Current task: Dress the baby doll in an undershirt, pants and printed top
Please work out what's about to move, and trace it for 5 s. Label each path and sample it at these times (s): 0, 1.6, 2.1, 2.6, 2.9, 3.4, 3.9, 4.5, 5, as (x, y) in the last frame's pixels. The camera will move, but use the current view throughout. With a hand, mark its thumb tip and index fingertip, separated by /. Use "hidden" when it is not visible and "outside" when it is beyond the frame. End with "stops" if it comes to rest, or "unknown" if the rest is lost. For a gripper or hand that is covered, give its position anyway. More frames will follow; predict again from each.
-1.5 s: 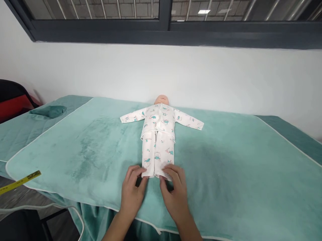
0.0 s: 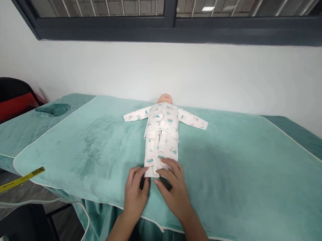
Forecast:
bundle of cream baby clothes: hidden hidden hidden (134, 197) (132, 181) (184, 145) (206, 146) (210, 151) (219, 147)

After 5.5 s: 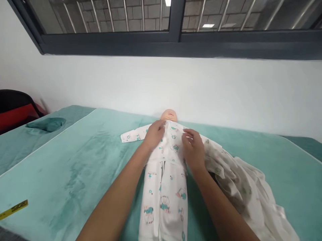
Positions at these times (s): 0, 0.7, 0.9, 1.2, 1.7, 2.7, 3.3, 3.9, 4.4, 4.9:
left hand: (162, 129)/(167, 123) (163, 126)/(171, 121) (164, 125)/(172, 122) (164, 125)/(172, 122) (163, 131)/(170, 128) (164, 131)/(170, 130) (165, 142)/(170, 138) (166, 145)/(169, 141) stops
right hand: (184, 137)/(183, 132) (170, 124)/(172, 127) (172, 123)/(172, 127) (176, 121)/(176, 124) (166, 132)/(171, 134) (172, 130)/(172, 131) (171, 130)/(175, 134) (170, 144)/(172, 149) (172, 143)/(171, 146) (171, 141)/(169, 143)

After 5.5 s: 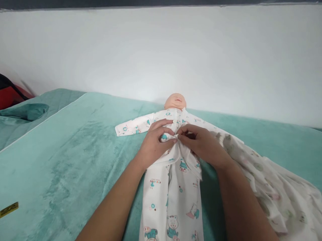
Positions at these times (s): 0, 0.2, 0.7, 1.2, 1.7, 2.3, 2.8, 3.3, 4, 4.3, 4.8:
white printed baby top: (175, 143) (175, 143) (175, 143) (174, 144) (175, 145) (175, 145) (175, 145) (175, 144) (176, 142) (179, 137) (192, 141)
left hand: (175, 140)/(176, 139) (175, 139)/(177, 139) (177, 141)/(176, 137) (172, 140)/(175, 138) (173, 140)/(176, 137) (174, 138)/(175, 138) (174, 137)/(176, 139) (174, 137)/(179, 138) (177, 142)/(175, 135) (177, 140)/(174, 130) (135, 126)/(135, 119)
right hand: (181, 137)/(179, 139) (180, 138)/(178, 140) (180, 137)/(180, 139) (179, 137)/(180, 138) (177, 139)/(179, 141) (179, 139)/(181, 141) (180, 140)/(181, 140) (182, 140)/(182, 139) (179, 134)/(183, 134) (182, 128)/(187, 130) (195, 126)/(199, 128)

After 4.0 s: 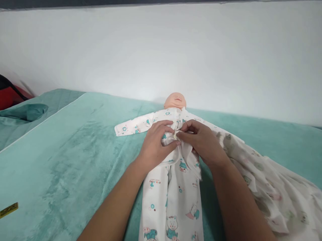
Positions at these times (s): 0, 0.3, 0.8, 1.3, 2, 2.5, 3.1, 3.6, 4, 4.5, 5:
baby doll: (173, 137) (173, 137) (173, 137) (173, 137) (173, 137) (173, 137) (175, 136) (190, 133) (180, 136) (177, 133) (177, 133)
white printed baby top: (176, 142) (178, 137) (192, 141) (208, 149) (204, 134) (143, 144) (145, 144) (155, 142) (150, 144) (145, 141) (210, 157)
left hand: (177, 142)/(174, 134) (176, 140)/(174, 130) (134, 126)/(135, 119) (121, 128)/(123, 119) (146, 116)/(148, 119) (143, 115)/(145, 121) (142, 112)/(143, 119) (138, 117)/(141, 120) (141, 119)/(148, 111) (135, 120)/(140, 118) (150, 123)/(161, 111)
right hand: (179, 134)/(183, 134) (182, 128)/(187, 130) (195, 125)/(199, 127) (236, 147)/(239, 149) (207, 154)/(204, 144) (155, 118)/(153, 119) (151, 120)/(152, 119) (166, 111)/(172, 106) (154, 115)/(157, 113) (200, 122)/(196, 118) (203, 127)/(200, 118)

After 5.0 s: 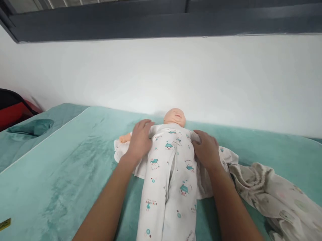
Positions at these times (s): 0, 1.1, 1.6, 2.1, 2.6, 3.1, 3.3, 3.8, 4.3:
baby doll: (172, 149) (172, 149) (162, 144) (155, 144) (162, 147) stops
white printed baby top: (202, 173) (205, 168) (202, 164) (199, 164) (200, 175) stops
white printed baby pants: (169, 187) (169, 187) (169, 187) (169, 187) (169, 187) (169, 187) (161, 187) (160, 192) (159, 195)
left hand: (146, 139)/(156, 126) (196, 146)/(193, 142) (185, 134)/(190, 132) (180, 128)/(184, 125) (194, 140)/(192, 137) (160, 135)/(158, 131) (160, 137)/(158, 135) (157, 135)/(153, 146) (156, 135)/(147, 148)
right hand: (196, 142)/(193, 132) (206, 139)/(203, 134) (212, 140)/(209, 133) (218, 142)/(219, 136) (217, 135)/(215, 132) (175, 144)/(178, 136) (173, 146)/(178, 142) (172, 145)/(183, 149) (173, 145)/(186, 150)

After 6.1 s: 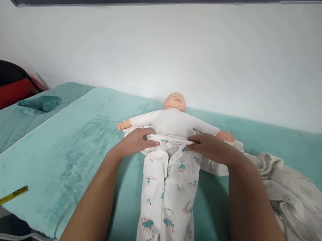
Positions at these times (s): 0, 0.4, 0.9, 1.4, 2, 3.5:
white printed baby pants: (168, 184) (166, 214) (165, 230) outside outside hidden
left hand: (159, 144)/(152, 144) (156, 169)/(152, 154) (148, 165)/(142, 169) (150, 189)/(137, 192) outside/(156, 205) unknown
right hand: (185, 147)/(199, 151) (184, 177)/(189, 168) (192, 179)/(197, 184) (190, 201)/(194, 202) outside/(180, 215) unknown

